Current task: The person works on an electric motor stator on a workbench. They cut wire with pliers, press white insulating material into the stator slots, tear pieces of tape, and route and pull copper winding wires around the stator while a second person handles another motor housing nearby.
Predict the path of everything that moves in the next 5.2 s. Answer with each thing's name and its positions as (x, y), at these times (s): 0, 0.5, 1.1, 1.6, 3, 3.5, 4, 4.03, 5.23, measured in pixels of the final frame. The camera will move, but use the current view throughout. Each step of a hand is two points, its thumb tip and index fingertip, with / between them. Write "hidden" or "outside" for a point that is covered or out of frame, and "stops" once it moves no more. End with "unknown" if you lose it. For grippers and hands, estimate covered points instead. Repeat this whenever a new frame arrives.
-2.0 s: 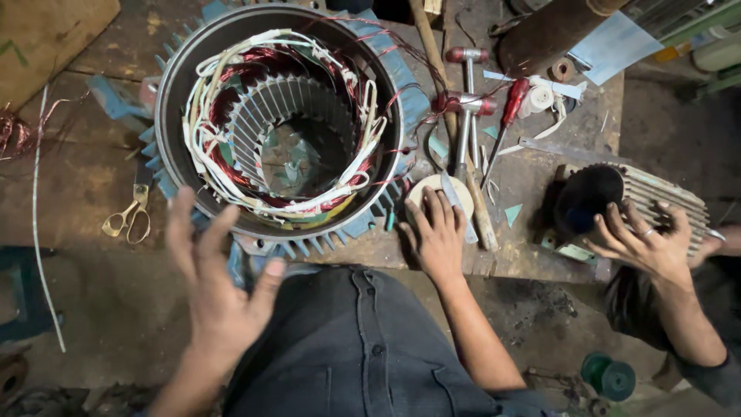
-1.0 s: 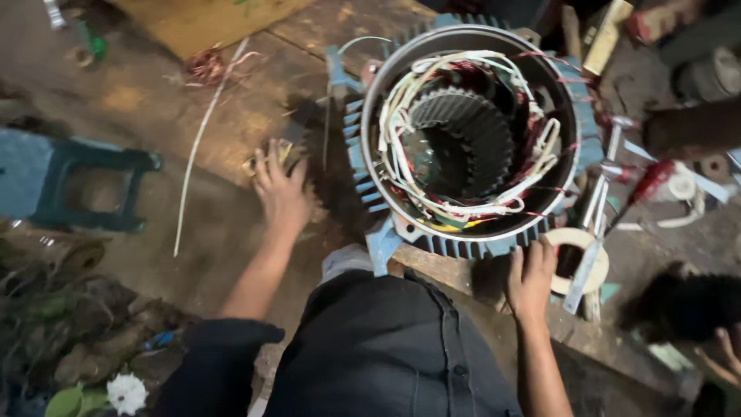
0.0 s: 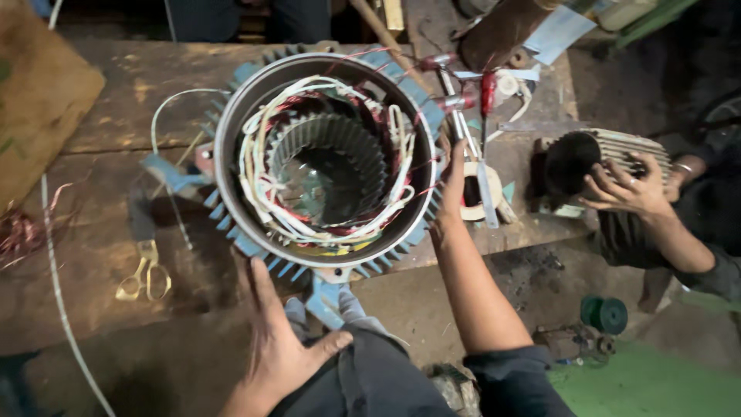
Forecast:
blue motor stator with windings: (326, 164) (324, 169) (331, 178) (319, 168) (301, 162) stops
bundle of copper lead wires: (399, 70) (399, 70) (399, 70) (399, 70) (447, 270) (487, 295) (507, 291) (510, 290) (443, 276)
left hand: (351, 333)/(251, 260) (339, 300)/(278, 260) (233, 285)/(230, 206) (192, 209)/(144, 150) (282, 288)/(277, 275) (432, 291)/(429, 278) (505, 306)/(486, 302) (506, 304)/(488, 300) (476, 294)/(474, 275)
right hand: (471, 127)/(427, 119) (467, 94)/(431, 91) (463, 231)/(441, 224) (402, 339)/(412, 303) (471, 284)/(467, 266) (499, 311)/(504, 314) (514, 335)/(496, 330) (518, 339)/(499, 333) (500, 286)/(479, 253)

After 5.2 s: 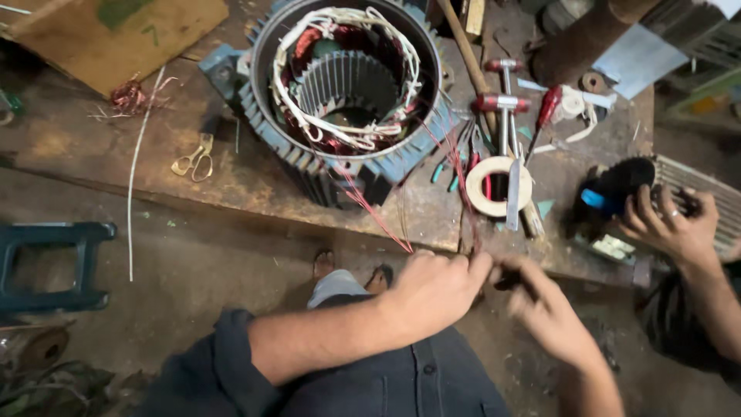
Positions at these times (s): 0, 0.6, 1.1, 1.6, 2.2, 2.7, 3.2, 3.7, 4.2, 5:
bundle of copper lead wires: (446, 249) (391, 247) (376, 215) (395, 222) (459, 287) (473, 319) (472, 309) (487, 271) (510, 271) (484, 264)
left hand: (475, 280)/(479, 261) (473, 345)/(449, 326) (359, 252)/(358, 219) (358, 196)/(356, 177) (406, 274)/(422, 259) (455, 301)/(452, 278) (488, 280)/(469, 277) (499, 244)/(478, 242) (499, 266)/(484, 254) (481, 260)/(467, 258)
right hand: (503, 280)/(493, 246) (694, 147)/(658, 137) (583, 104)/(593, 89) (407, 269)/(416, 241) (527, 355)/(521, 355) (524, 380)/(509, 373) (510, 368)/(494, 373) (465, 334)/(459, 334) (514, 278)/(515, 272) (495, 312)/(513, 277)

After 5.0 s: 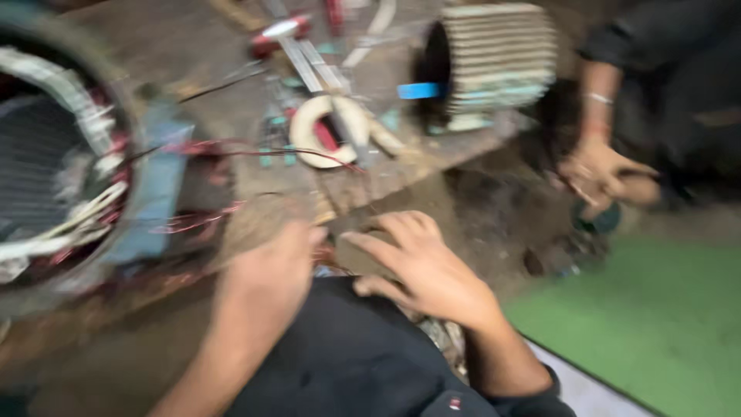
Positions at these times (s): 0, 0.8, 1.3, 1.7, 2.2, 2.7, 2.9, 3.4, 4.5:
bundle of copper lead wires: (318, 243) (271, 297) (329, 266) (355, 251) (335, 257) (327, 274) (312, 264) (304, 220) (122, 364)
left hand: (317, 237)/(305, 243) (278, 336)/(261, 323) (320, 272)/(314, 267) (349, 236)/(345, 233) (331, 224)/(328, 217) (306, 218)/(301, 210) (299, 217)/(289, 204) (323, 258)/(287, 219) (91, 323)/(48, 326)
right hand: (362, 276)/(359, 232) (270, 165)/(277, 189) (344, 262)/(345, 239) (362, 254)/(360, 261) (346, 264)/(343, 247) (349, 274)/(345, 261) (349, 284)/(346, 252) (322, 233)/(309, 230) (267, 299)/(254, 267)

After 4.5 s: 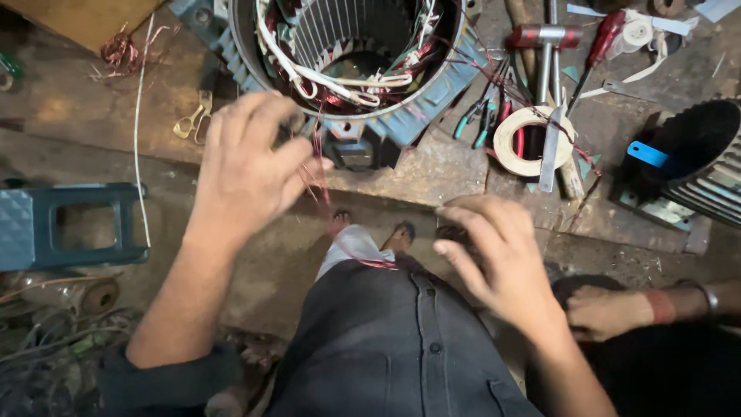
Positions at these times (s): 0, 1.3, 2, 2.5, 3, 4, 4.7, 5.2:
bundle of copper lead wires: (330, 214) (408, 270) (401, 274) (402, 272) (436, 200) (449, 141) (541, 118) (537, 69)
left hand: (326, 172)/(309, 154) (340, 245)/(355, 247) (314, 247)/(331, 254) (322, 276)/(326, 267) (290, 287)/(294, 262) outside (489, 70)/(497, 35) (495, 71)/(497, 45)
right hand: (444, 243)/(454, 212) (447, 266)/(437, 273) (500, 250)/(490, 265) (483, 254)/(459, 256) (496, 276)/(495, 269) (617, 293)/(627, 293) (657, 179)/(600, 181) (624, 182)/(722, 133)

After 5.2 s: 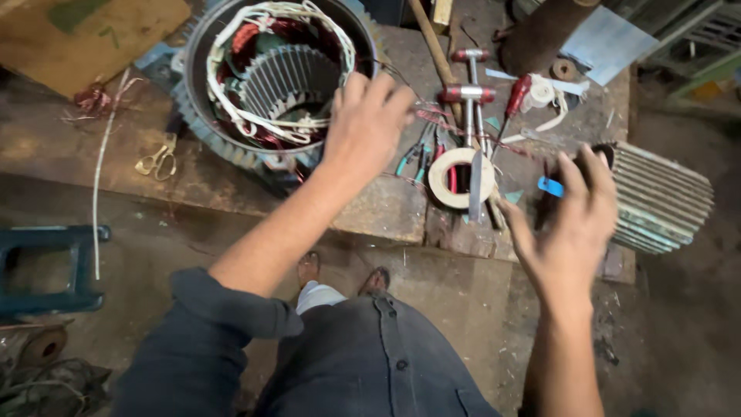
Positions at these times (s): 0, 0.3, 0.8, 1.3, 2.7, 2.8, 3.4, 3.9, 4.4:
bundle of copper lead wires: (440, 119) (470, 195) (486, 229) (486, 226) (479, 253) (489, 254) (507, 248) (410, 152) (414, 132)
left hand: (408, 120)/(407, 101) (419, 184)/(438, 168) (472, 214)/(467, 205) (482, 227)/(467, 220) (474, 269)/(484, 236) (460, 271)/(477, 232) (512, 246)/(515, 158) (537, 38)/(523, 51) (404, 101)/(415, 78)
right hand: (510, 206)/(562, 166) (500, 234)/(496, 235) (530, 264)/(505, 270) (498, 232)/(496, 228) (475, 270)/(475, 254) (504, 262)/(510, 253) (540, 309)/(569, 298) (414, 193)/(422, 169) (424, 190)/(431, 172)

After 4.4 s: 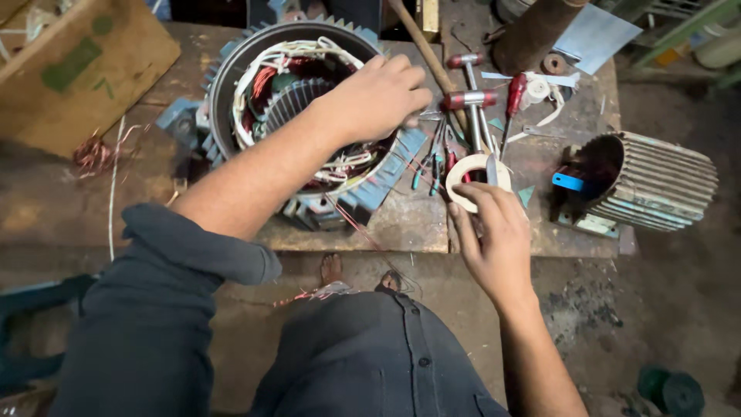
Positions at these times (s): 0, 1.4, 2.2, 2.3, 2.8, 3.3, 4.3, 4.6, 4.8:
bundle of copper lead wires: (434, 151) (425, 181) (504, 190) (509, 195) (420, 214) (470, 166) (423, 142) (239, 241) (381, 212)
left hand: (417, 120)/(425, 97) (421, 41)/outside (486, 167)/(459, 159) (499, 185)/(483, 170) unknown
right hand: (455, 208)/(460, 189) (443, 196)/(458, 173) (449, 230)/(452, 214) (452, 237)/(456, 219) (482, 280)/(488, 266) (569, 178)/(588, 185) (477, 133)/(476, 115) (381, 266)/(375, 233) (402, 232)/(396, 226)

